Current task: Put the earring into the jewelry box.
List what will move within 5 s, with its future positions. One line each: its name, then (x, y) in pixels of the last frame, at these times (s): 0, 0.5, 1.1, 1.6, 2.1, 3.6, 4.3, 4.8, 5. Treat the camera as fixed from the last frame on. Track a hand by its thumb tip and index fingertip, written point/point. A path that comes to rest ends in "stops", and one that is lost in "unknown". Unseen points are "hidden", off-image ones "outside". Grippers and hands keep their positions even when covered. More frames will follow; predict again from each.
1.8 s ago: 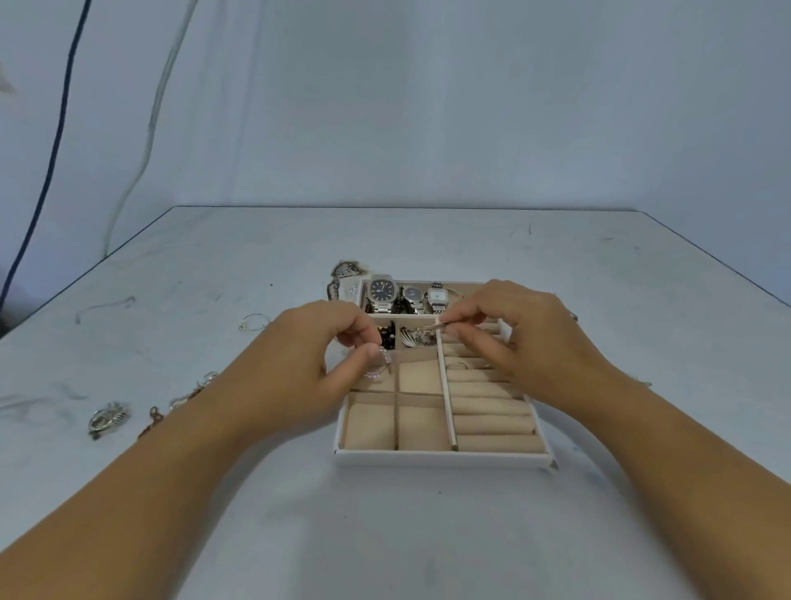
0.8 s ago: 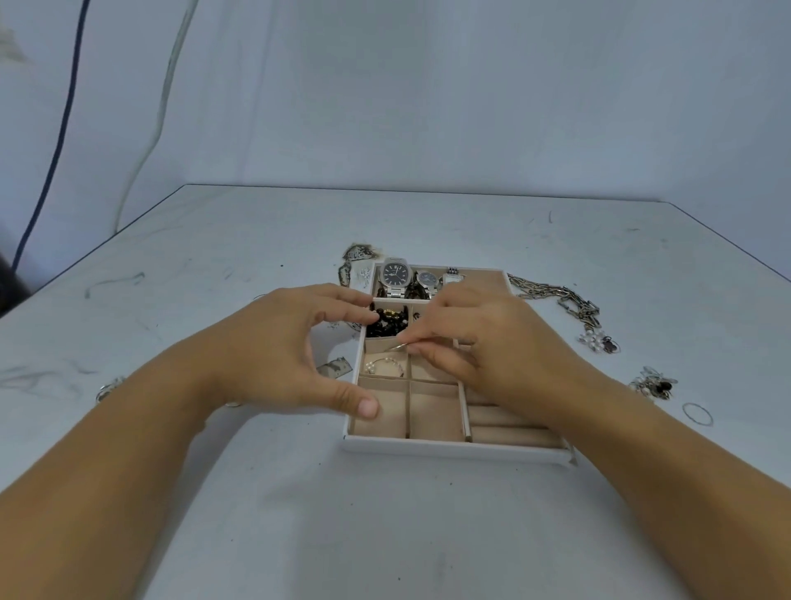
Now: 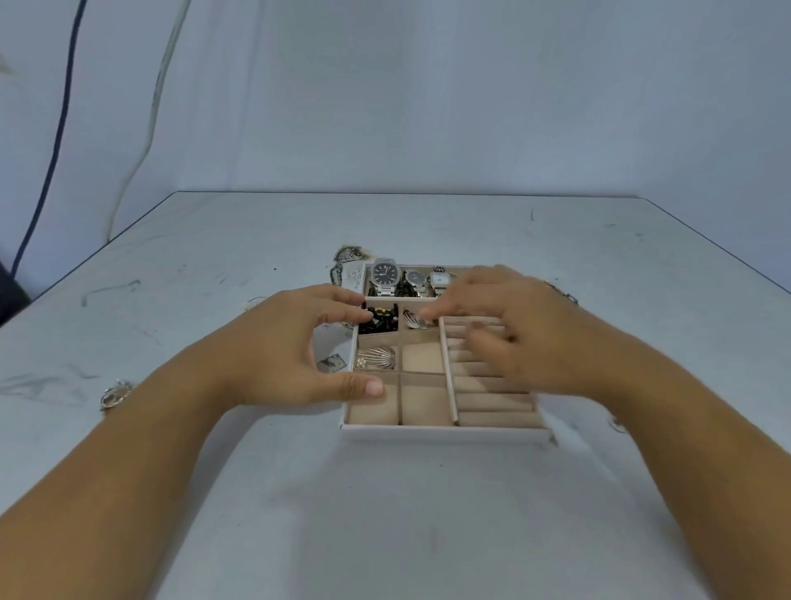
thin metal ring: (667, 393) (667, 393) hidden hidden hidden (511, 348) (502, 354) stops
thin metal ring: hidden (617, 421) (617, 421) (628, 419) (638, 418) (476, 358) stops
left hand: (381, 390)/(380, 312) (608, 386)/(586, 329) (656, 393)/(658, 381) (667, 431)/(635, 400) (657, 417)/(646, 409) (476, 357)/(479, 357) (481, 403)/(451, 310) (475, 404)/(450, 333) (475, 405)/(451, 333)
right hand: (465, 322)/(418, 315) (676, 364)/(656, 362) (671, 390)/(663, 383) (654, 382)/(655, 370) (669, 390)/(694, 392) (512, 340)/(513, 338) (504, 347)/(505, 348) (499, 349)/(495, 351) (499, 347)/(496, 347)

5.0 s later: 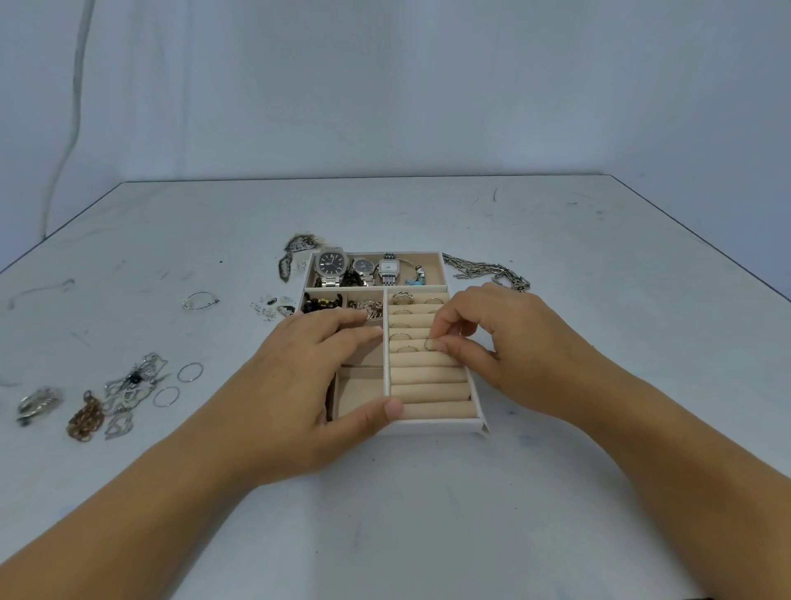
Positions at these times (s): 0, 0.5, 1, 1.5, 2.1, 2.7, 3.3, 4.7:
pearl cluster drop earring: (601, 399) (601, 399) (601, 399) (601, 399) (618, 384) (624, 306) (547, 323) (464, 292)
thin dangling chain earring: hidden hidden (532, 375) (532, 375) (532, 375) (532, 375) (532, 375) (489, 291)
black flower earring: (567, 349) (567, 349) (567, 349) (581, 352) (585, 350) stops
left hand: (398, 400)/(387, 324) (402, 402)/(387, 323) (495, 393)/(487, 334) (578, 384)/(555, 368) (578, 357)/(581, 331) (616, 330)/(601, 316) (553, 319)/(533, 317) (468, 287)/(469, 288)
right hand: (435, 337)/(431, 337) (430, 340)/(417, 342) (575, 355)/(565, 344) (607, 364)/(597, 359) (601, 359)/(606, 366) (611, 281)/(610, 284) (582, 354)/(574, 346) (517, 247)/(504, 239)

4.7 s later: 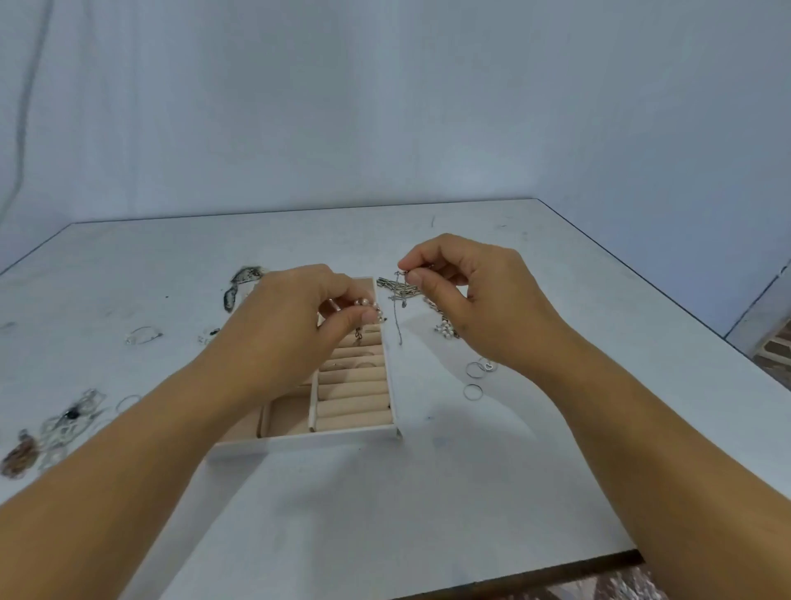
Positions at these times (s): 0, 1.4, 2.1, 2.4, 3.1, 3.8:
pearl cluster drop earring: (366, 313) (252, 365) (247, 377) stops
thin dangling chain earring: (397, 310) (277, 312) (236, 314) (221, 313) (256, 373) hidden
left hand: (376, 308)/(378, 309) (249, 367)/(263, 357) (219, 412)/(236, 337) (216, 410)/(236, 339) (215, 411)/(235, 340) (412, 374)/(415, 334)
right hand: (413, 272)/(401, 266) (283, 276)/(267, 265) (234, 275)/(220, 269) (222, 279)/(208, 272) (242, 370)/(243, 374) (484, 346)/(478, 337)

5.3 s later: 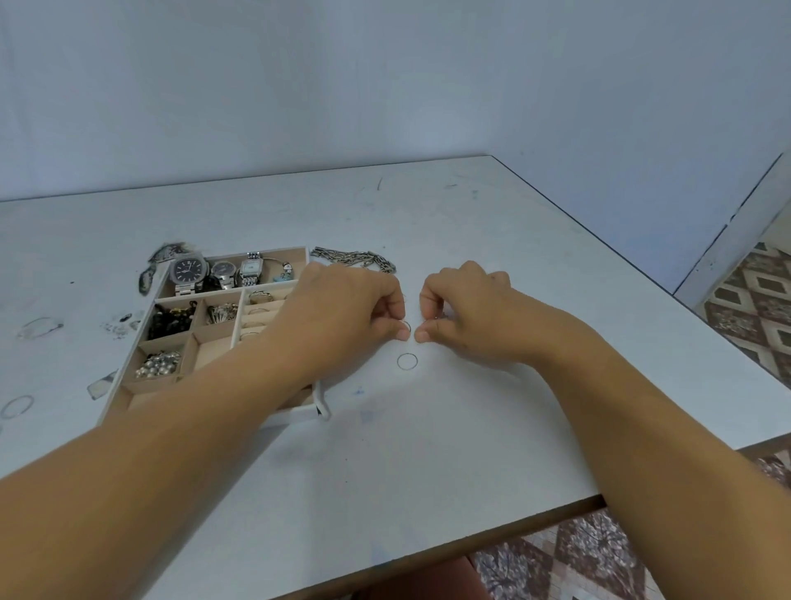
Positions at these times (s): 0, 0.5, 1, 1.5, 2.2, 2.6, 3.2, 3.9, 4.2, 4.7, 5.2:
thin metal ring: (403, 328) (357, 322) (258, 320) (249, 352) (251, 364) stops
thin metal ring: hidden (415, 313) (327, 307) (276, 339) (280, 339) (276, 351) (284, 359) stops
pearl earring with black flower: (386, 297) (386, 297) (386, 297) (386, 297) (386, 297) (386, 297) (386, 297) (386, 297) (398, 293) (404, 302) (387, 284)
black flower earring: (428, 324) (428, 324) hidden hidden hidden hidden hidden (420, 317) (430, 313) (435, 303) (429, 296)
left hand: (416, 324)/(401, 314) (361, 311)/(360, 307) (256, 316)/(255, 307) (250, 357)/(251, 347) (237, 411)/(250, 331) (236, 412)/(252, 331) (241, 403)/(256, 330) (399, 294)/(408, 276) (404, 293)/(410, 290) (404, 292)/(407, 287) (378, 266)/(382, 272)
right hand: (409, 332)/(430, 323) (415, 299)/(397, 300) (319, 289)/(314, 296) (273, 325)/(280, 329) (281, 329)/(280, 332) (272, 346)/(275, 346) (323, 311)/(313, 298) (423, 317)/(419, 315) (433, 307)/(435, 313) (439, 292)/(425, 288) (432, 284)/(418, 280)

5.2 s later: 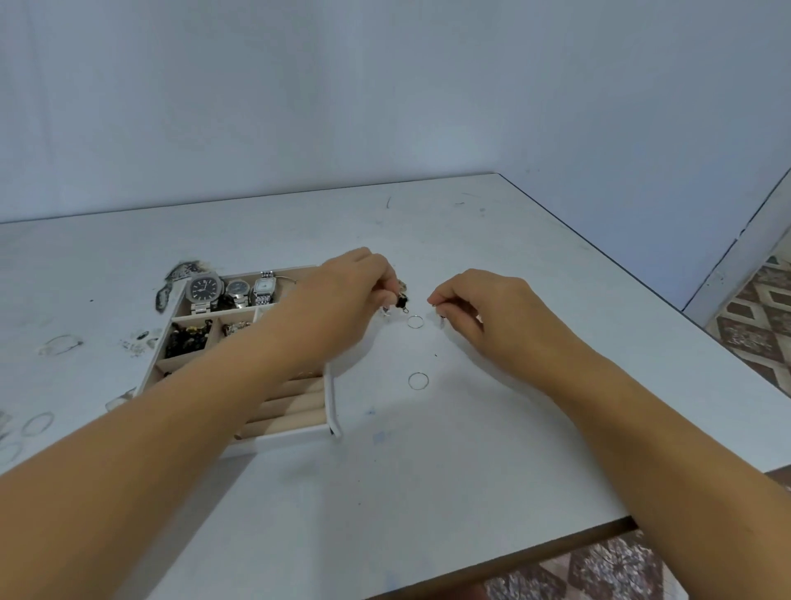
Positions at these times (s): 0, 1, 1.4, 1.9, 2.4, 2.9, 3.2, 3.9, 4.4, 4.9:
pearl earring with black flower: (398, 303) (199, 317) (176, 323) (189, 340) (223, 378) stops
black flower earring: (440, 315) (285, 314) (225, 300) (225, 319) (232, 322) (210, 349) (198, 358) (222, 375) stops
left hand: (389, 285)/(393, 291) (186, 280)/(193, 274) (155, 278)/(159, 268) (167, 296)/(171, 287) (220, 368)/(232, 361) (163, 422)/(186, 344) (161, 421)/(188, 344) (246, 400)/(270, 322) (424, 375)/(417, 348) (433, 377)/(426, 371)
right hand: (443, 303)/(429, 300) (292, 306)/(280, 301) (233, 294)/(221, 288) (234, 312)/(220, 300) (239, 318)/(224, 306) (216, 334)/(199, 330) (200, 346)/(188, 343) (377, 298)/(370, 293) (404, 323)/(406, 313) (409, 322)/(423, 313)

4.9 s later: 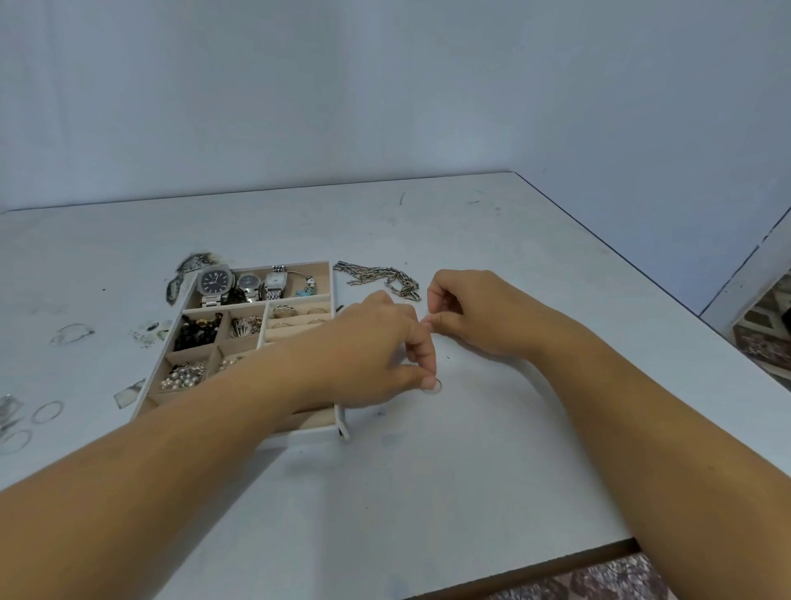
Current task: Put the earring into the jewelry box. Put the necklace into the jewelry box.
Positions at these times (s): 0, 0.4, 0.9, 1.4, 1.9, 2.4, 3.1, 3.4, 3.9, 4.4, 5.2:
thin metal ring: (433, 385) (434, 384) (348, 356) (269, 387) (280, 390) (270, 398) stops
thin metal ring: (426, 322) (435, 324) (413, 320) (303, 342) (317, 351) (320, 349) (306, 380) (303, 388) (305, 393) (315, 392) (315, 392)
left hand: (445, 380)/(437, 373) (452, 394)/(441, 373) (350, 351)/(345, 347) (261, 389)/(260, 384) (280, 390)/(283, 388) (262, 397)/(279, 361) (255, 432)/(263, 348) (255, 431)/(266, 348) (252, 433)/(264, 348) (250, 430)/(266, 346) (355, 258)/(357, 237)
right hand: (420, 323)/(435, 313) (429, 325)/(437, 316) (411, 316)/(414, 314) (306, 333)/(303, 334) (318, 346)/(317, 346) (318, 345)/(319, 346) (300, 380)/(300, 375) (295, 384)/(297, 384) (297, 396)/(291, 393) (320, 370)/(318, 364) (390, 265)/(397, 254)

